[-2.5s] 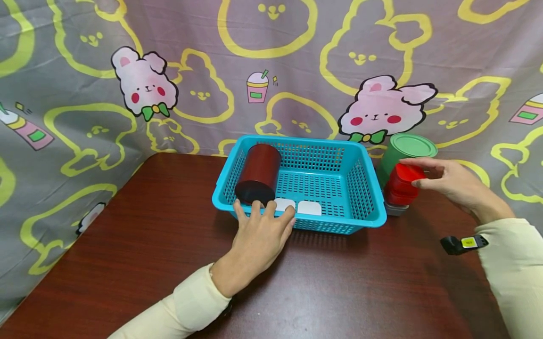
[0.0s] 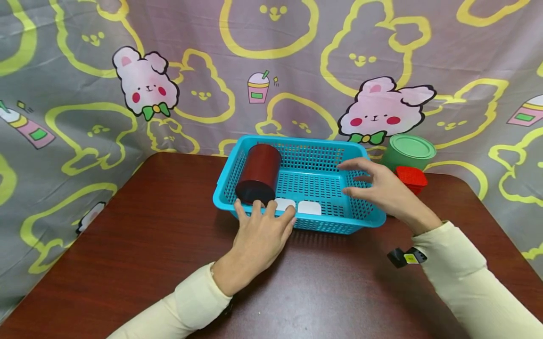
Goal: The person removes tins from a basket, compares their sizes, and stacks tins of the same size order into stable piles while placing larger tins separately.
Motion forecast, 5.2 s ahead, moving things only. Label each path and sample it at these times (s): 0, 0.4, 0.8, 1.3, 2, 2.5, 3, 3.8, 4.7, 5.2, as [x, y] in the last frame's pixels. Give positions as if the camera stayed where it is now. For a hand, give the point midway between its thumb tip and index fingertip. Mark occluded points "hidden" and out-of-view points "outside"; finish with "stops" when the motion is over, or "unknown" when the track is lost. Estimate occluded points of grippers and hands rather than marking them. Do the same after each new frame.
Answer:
silver square tin: [309, 209] [309, 209] [309, 209] [309, 209] [309, 209] [308, 209] [310, 207] [319, 193] [358, 176] [392, 167]
right hand: [340, 179] [319, 187] [310, 191] [305, 199] [305, 206] [304, 210] [306, 207] [315, 189] [357, 171] [393, 160]

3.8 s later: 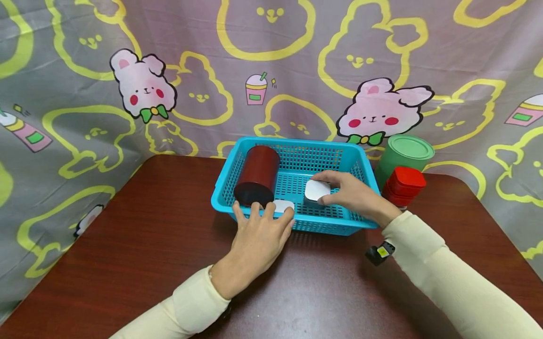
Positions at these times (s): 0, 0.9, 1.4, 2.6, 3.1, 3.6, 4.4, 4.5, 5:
silver square tin: [317, 194] [357, 177] [391, 168] [418, 167] stops
right hand: [313, 190] [356, 172] [392, 161] [418, 158] [419, 160] [419, 159] [429, 157] [432, 155] [432, 142]

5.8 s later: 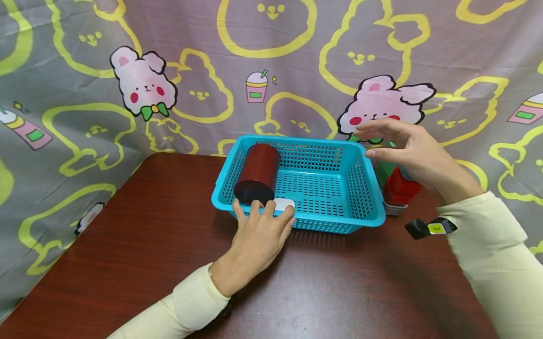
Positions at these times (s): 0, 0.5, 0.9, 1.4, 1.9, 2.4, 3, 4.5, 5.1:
silver square tin: [283, 205] [283, 205] [283, 205] [283, 205] [283, 205] [283, 205] [284, 205] [289, 205] [290, 191]
right hand: [361, 138] [322, 134] [300, 146] [285, 165] [282, 189] [283, 204] [284, 207] [287, 210] [290, 191]

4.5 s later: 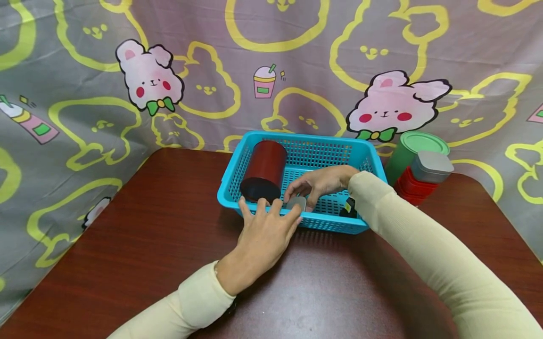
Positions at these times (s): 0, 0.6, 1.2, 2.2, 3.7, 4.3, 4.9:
silver square tin: [296, 203] [298, 190] [313, 159] [387, 143] [445, 150] stops
right hand: [294, 209] [297, 190] [311, 156] [384, 135] [446, 142] [447, 143] [454, 137]

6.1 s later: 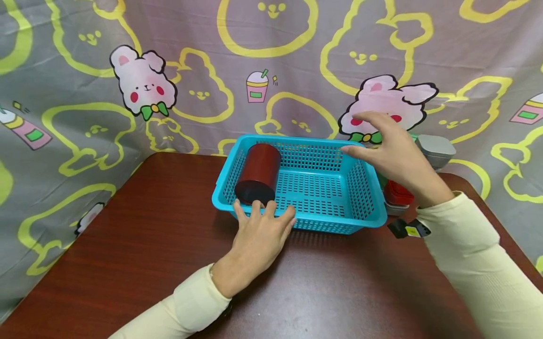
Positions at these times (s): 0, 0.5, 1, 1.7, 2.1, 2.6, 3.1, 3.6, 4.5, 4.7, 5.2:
dark red cylindrical tin: [258, 174] [258, 174] [258, 174] [258, 176] [258, 176] [270, 175] [276, 176] [277, 176] stops
right hand: [348, 131] [299, 140] [264, 148] [244, 158] [241, 160] [248, 162] [253, 164] [256, 165] [259, 162] stops

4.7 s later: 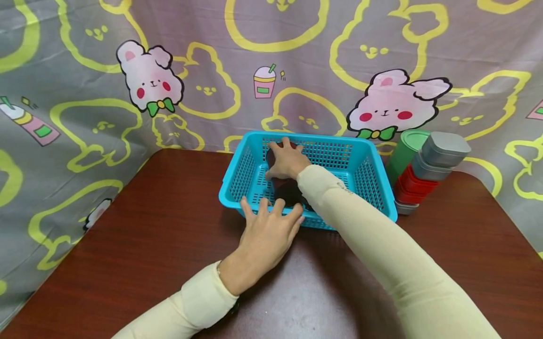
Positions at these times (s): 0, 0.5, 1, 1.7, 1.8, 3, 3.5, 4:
dark red cylindrical tin: [286, 173] [288, 173] [296, 159] [330, 146] [336, 147] [513, 185] [503, 185] [478, 188]
right hand: [266, 158] [267, 157] [273, 142] [313, 128] [320, 128] [505, 161] [500, 161] [473, 166]

